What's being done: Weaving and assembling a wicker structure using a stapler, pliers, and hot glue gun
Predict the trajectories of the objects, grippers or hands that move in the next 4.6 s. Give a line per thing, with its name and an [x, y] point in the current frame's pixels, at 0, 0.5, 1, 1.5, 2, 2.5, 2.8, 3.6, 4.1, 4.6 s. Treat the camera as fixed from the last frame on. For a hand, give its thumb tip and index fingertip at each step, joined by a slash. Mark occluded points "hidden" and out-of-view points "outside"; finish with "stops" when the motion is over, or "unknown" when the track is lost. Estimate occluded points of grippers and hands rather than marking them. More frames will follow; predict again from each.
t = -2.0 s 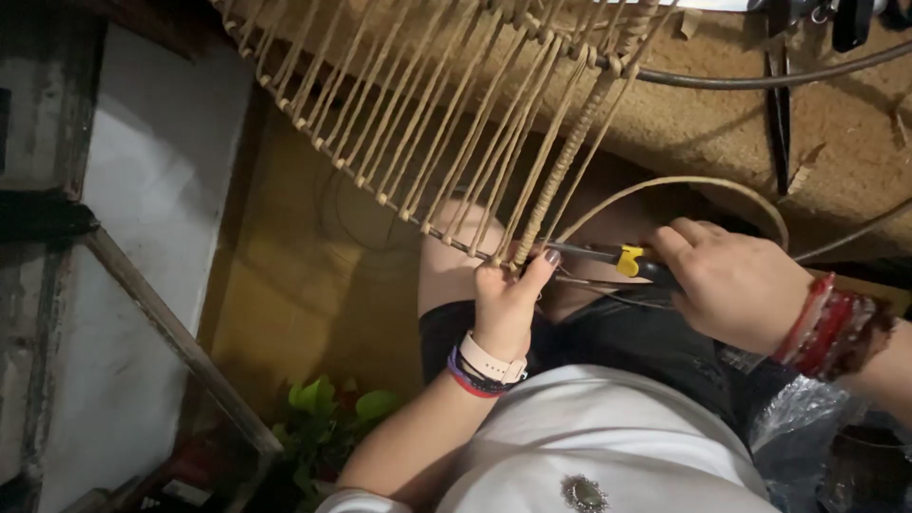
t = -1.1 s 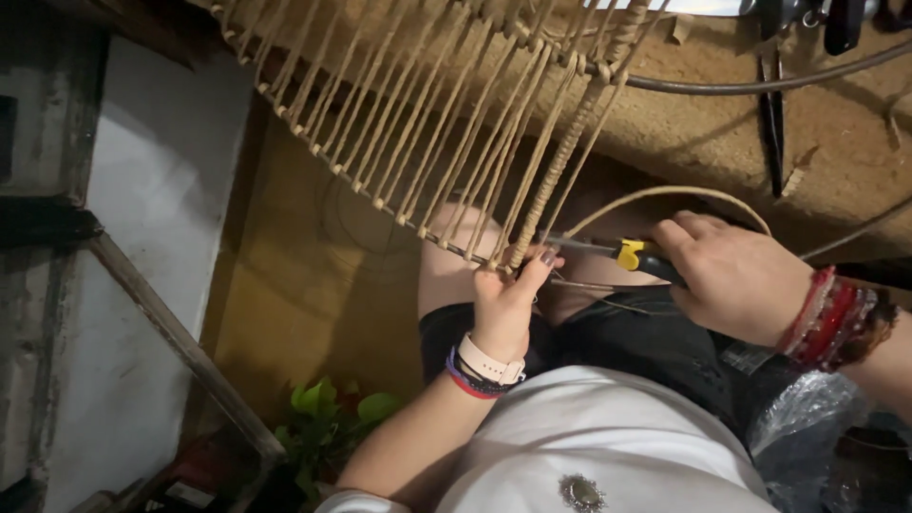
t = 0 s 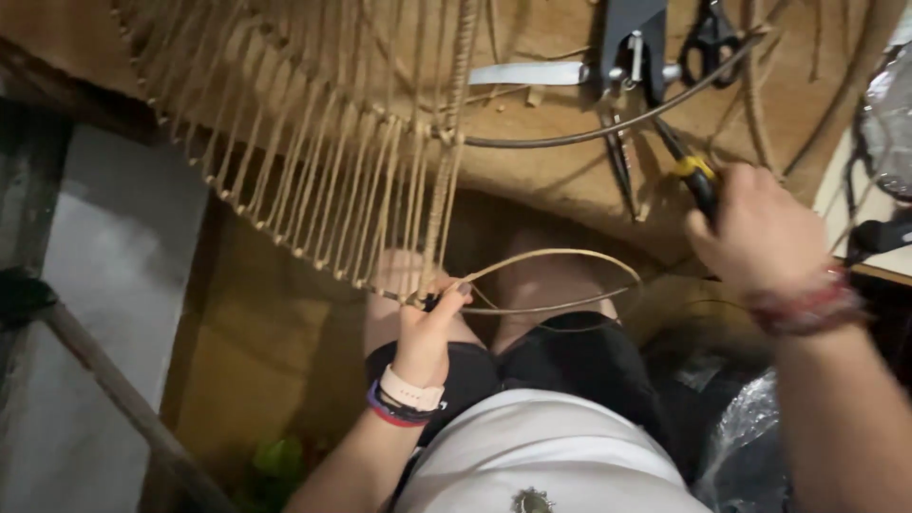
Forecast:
yellow and black needle-nose pliers: [693, 171] [671, 161] stops
gray plier stapler: [633, 46] [632, 27] [604, 128] [642, 285] [625, 317] [633, 322] [609, 297] [593, 328] [560, 288] [545, 288]
loose tan wicker cord: [584, 254] [587, 257] [548, 252] [553, 253] [535, 256] [545, 295] [519, 354] [556, 274] [501, 268] [472, 250]
left hand: [462, 290]/[455, 286] [444, 295]/[459, 278] [391, 320]/[428, 275] [467, 267]/[504, 262] [427, 294]/[434, 245] [449, 302]/[444, 299] [457, 343]/[470, 323] [446, 333]/[445, 286] [420, 303]/[452, 273] [425, 308]/[440, 293]
right hand: [691, 212]/[731, 191] [583, 87]/[668, 45] [597, 201]/[642, 132] [686, 352]/[650, 310] [617, 409]/[621, 414] [613, 387]/[585, 354] [606, 356]/[588, 338] [618, 377]/[587, 334] [588, 322]/[553, 273] [548, 310]/[528, 269]

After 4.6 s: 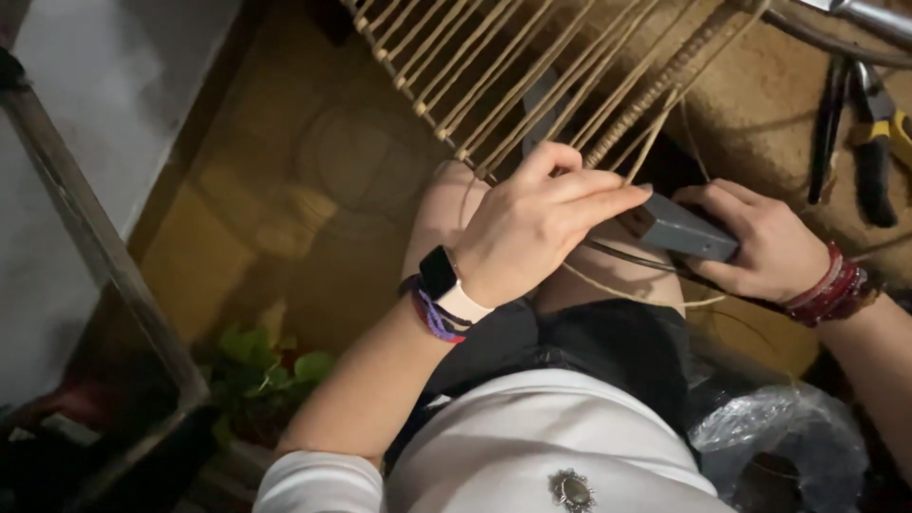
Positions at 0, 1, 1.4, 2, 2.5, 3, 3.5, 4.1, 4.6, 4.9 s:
gray plier stapler: [681, 231] [658, 213] [658, 223] [655, 223] [651, 226] stops
loose tan wicker cord: [693, 143] [678, 118] [661, 104] [655, 102] [658, 102] [654, 105] [648, 107] [649, 105] [640, 108] [640, 111]
left hand: [602, 199]/[642, 183] [606, 210]/[586, 182] [581, 203]/[575, 213] [571, 201]/[571, 219] [569, 199]/[566, 220] [576, 197]/[570, 218] [584, 198]/[569, 219] [596, 203]/[572, 216] [607, 209]/[572, 216] [587, 201]/[573, 216]
right hand: [690, 254]/[677, 202] [674, 240]/[655, 188] [673, 251]/[661, 196] [672, 254]/[664, 198] [682, 257]/[678, 193] [677, 260]/[677, 199] [667, 263]/[678, 201] [664, 265]/[676, 199] [667, 256]/[681, 200] [662, 262]/[669, 197]

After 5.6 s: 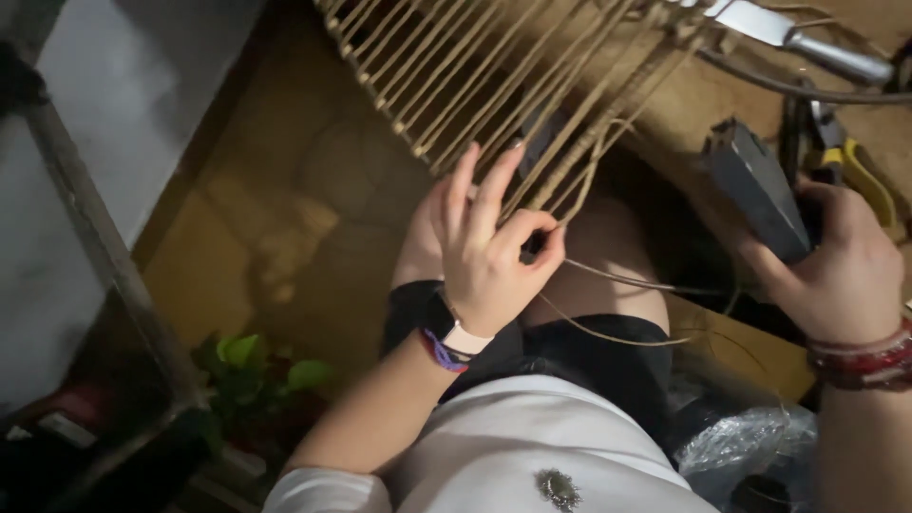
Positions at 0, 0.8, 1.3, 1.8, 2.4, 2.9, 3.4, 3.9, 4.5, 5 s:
yellow and black needle-nose pliers: [838, 154] [838, 154] [848, 191] [625, 290] [613, 295] [622, 305] [623, 279] [643, 262] [687, 248] [589, 236]
gray plier stapler: [762, 192] [814, 53] stops
loose tan wicker cord: [627, 128] [768, 219] [765, 227] [746, 219] [742, 220] [745, 223] [743, 219] [735, 212] [724, 195] [739, 215]
left hand: [546, 218]/[546, 229] [575, 226]/[574, 225] [566, 224]/[574, 218] [554, 228]/[565, 226] [554, 224]/[564, 226] [559, 227]/[570, 229] [554, 233]/[564, 229] [549, 232]/[560, 232] [551, 231]/[564, 225] [553, 231]/[552, 234]
right hand: [746, 242]/[806, 185] [786, 85]/[854, 32] [857, 234]/[888, 199] [655, 346]/[661, 291] [632, 354]/[646, 304] [659, 365]/[642, 304] [665, 328]/[620, 319] [695, 268]/[688, 245] [711, 268]/[701, 218] [573, 239]/[572, 216]

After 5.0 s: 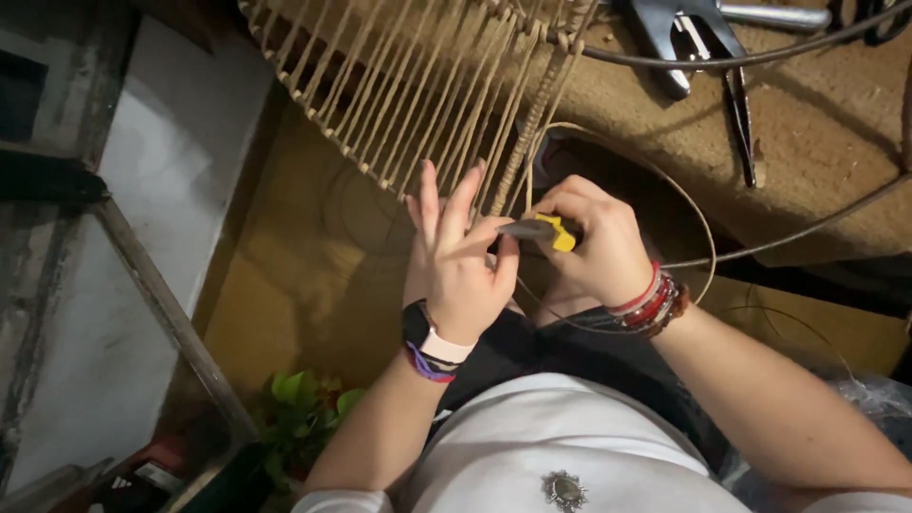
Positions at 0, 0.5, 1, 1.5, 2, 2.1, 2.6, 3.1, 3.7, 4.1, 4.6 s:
yellow and black needle-nose pliers: [556, 232] [535, 232] [770, 164] [816, 66] stops
black metal tweezers: [740, 125] [740, 125] [740, 125] [732, 96] [597, 254] [571, 255] [558, 259] [559, 259] [555, 249] stops
loose tan wicker cord: [677, 188] [687, 196] [705, 192] [699, 190] [680, 184] stops
left hand: [510, 234]/[511, 237] [516, 237]/[511, 233] [518, 233]/[527, 224] stops
right hand: [538, 238]/[532, 217] [527, 243]/[536, 213] [757, 184]/[812, 167] [747, 117]/[757, 111] [610, 275]/[605, 245] [588, 277]/[583, 247] [575, 274]/[564, 251] [574, 276]/[565, 251] [578, 271]/[574, 249] [577, 261]/[573, 241] [577, 255]/[573, 237]

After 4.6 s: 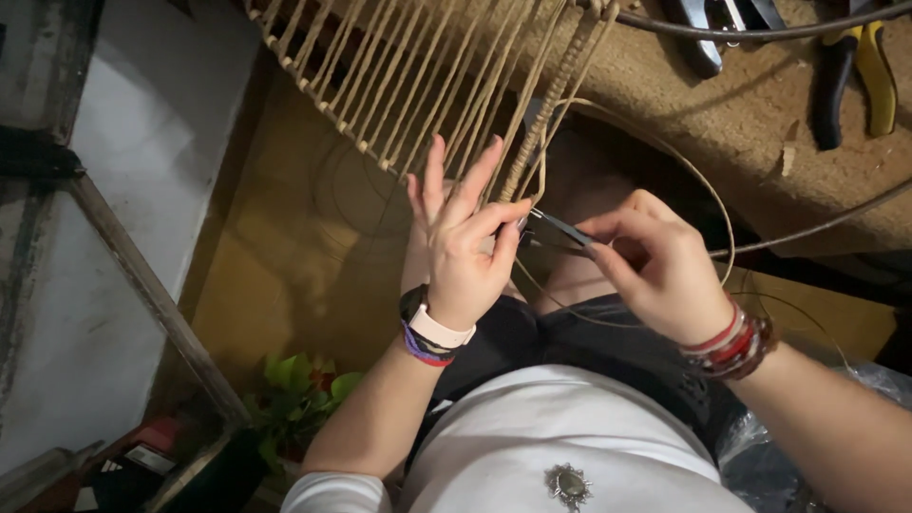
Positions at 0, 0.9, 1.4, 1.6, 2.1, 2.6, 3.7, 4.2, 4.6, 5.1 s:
gray plier stapler: [715, 24] [715, 24] [715, 24] [715, 24] [715, 24] [715, 24] [715, 24] outside [709, 190] [610, 217]
black metal tweezers: [573, 234] [565, 220] [562, 220] [572, 227] [579, 233] [570, 224] hidden [765, 93] stops
loose tan wicker cord: [701, 174] [700, 177] [699, 173] [697, 174] [698, 174] [701, 176] [721, 164] [662, 133] [604, 105] [586, 111]
left hand: [519, 218]/[532, 209] [519, 217]/[533, 209] [518, 217]/[532, 209] [517, 216]/[531, 208] [519, 218]/[532, 207] [525, 218]/[531, 209] [528, 213]/[529, 211] [535, 215]/[525, 215] [529, 213]/[514, 226] [525, 211]/[510, 229]
right hand: [591, 245]/[587, 225] [603, 257]/[585, 243] [595, 259]/[579, 243] [589, 240]/[583, 217] [588, 242]/[582, 217] [594, 240]/[594, 227] [745, 31]/outside [682, 47]/outside [765, 245]/[742, 182] [657, 228]/[621, 173]

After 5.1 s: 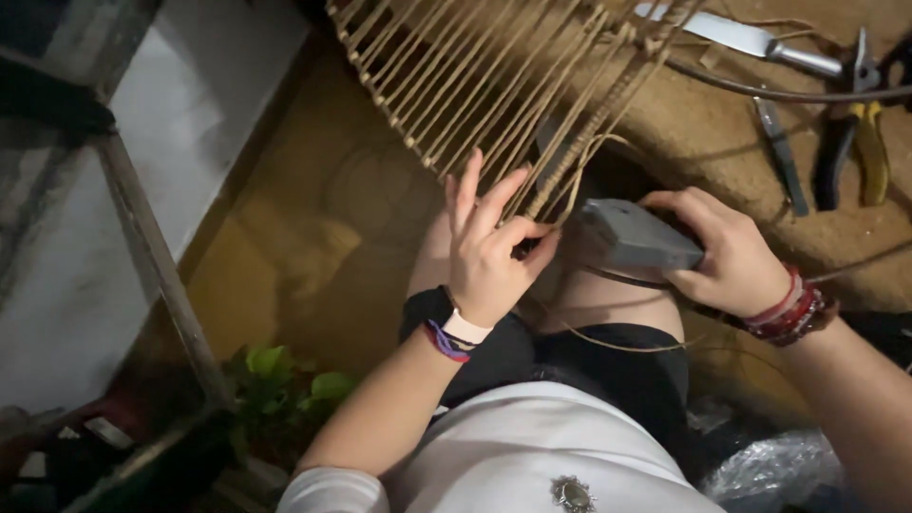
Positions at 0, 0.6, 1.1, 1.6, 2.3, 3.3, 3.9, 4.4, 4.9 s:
gray plier stapler: [641, 237] [625, 230] [614, 233] [614, 233] [614, 233] [616, 231] [618, 230] [647, 232] [787, 140]
loose tan wicker cord: [627, 143] [607, 138] [588, 147] [586, 150] [588, 150] [591, 151] [595, 148] [613, 146] [730, 214]
left hand: [557, 225]/[540, 239] [545, 220]/[536, 238] [539, 223]/[538, 236] [537, 224]/[534, 242] [537, 221]/[535, 241] [542, 223]/[537, 240] [541, 224]/[538, 239] [548, 219]/[538, 235] [569, 221]/[569, 208]
right hand: [671, 260]/[644, 205] [647, 260]/[626, 211] [631, 258]/[615, 213] [634, 260]/[618, 215] [632, 257]/[616, 216] [633, 252]/[626, 215] [639, 252]/[638, 218] [683, 265]/[671, 210] [770, 194]/[811, 148]

